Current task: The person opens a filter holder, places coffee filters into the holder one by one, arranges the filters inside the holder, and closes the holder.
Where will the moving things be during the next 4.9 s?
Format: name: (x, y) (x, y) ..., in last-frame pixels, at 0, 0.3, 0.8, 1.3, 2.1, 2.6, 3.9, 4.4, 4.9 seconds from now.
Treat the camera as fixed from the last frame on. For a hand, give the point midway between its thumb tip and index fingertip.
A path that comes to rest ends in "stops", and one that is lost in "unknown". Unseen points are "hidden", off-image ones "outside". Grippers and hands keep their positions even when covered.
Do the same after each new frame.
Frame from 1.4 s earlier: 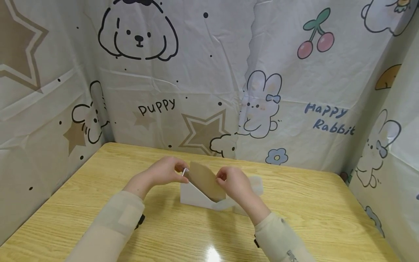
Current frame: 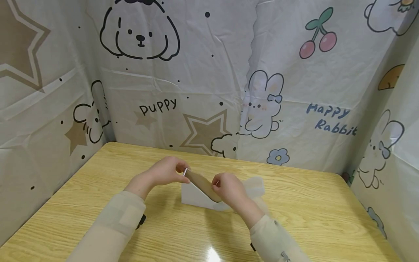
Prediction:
brown paper coffee filter: (261, 205) (261, 205) (261, 205) (261, 205) (255, 210) hidden (264, 164) (261, 160) (254, 156)
right hand: (209, 185) (209, 186) (210, 185) (250, 158) (249, 194) unknown

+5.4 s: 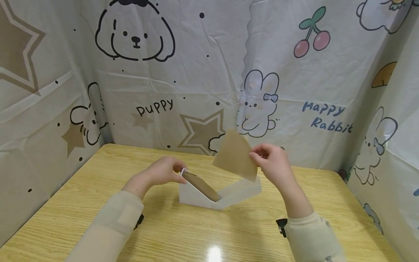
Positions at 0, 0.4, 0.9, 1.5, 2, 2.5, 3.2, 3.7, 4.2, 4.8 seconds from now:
brown paper coffee filter: (236, 156) (222, 161) (212, 166) (207, 172) (205, 178) (202, 182) (200, 184) (200, 185) hidden hidden
right hand: (245, 153) (231, 158) (220, 162) (214, 167) (210, 173) (208, 178) (206, 184) (205, 186) (227, 176) (248, 184)

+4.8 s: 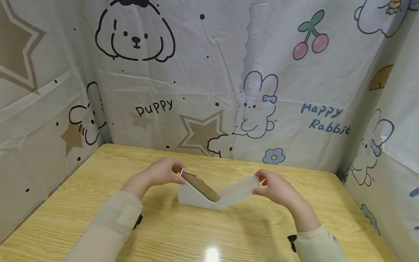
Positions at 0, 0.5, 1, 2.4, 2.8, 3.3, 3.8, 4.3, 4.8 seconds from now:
white filter holder with translucent hinged lid: (202, 199) (202, 199) (202, 198) (208, 197) (211, 197) stops
left hand: (183, 176) (183, 176) (184, 176) (190, 180) (194, 182) stops
right hand: (247, 184) (244, 181) (231, 171) (222, 173) (220, 174) (218, 173) (215, 175) (212, 177) (211, 179)

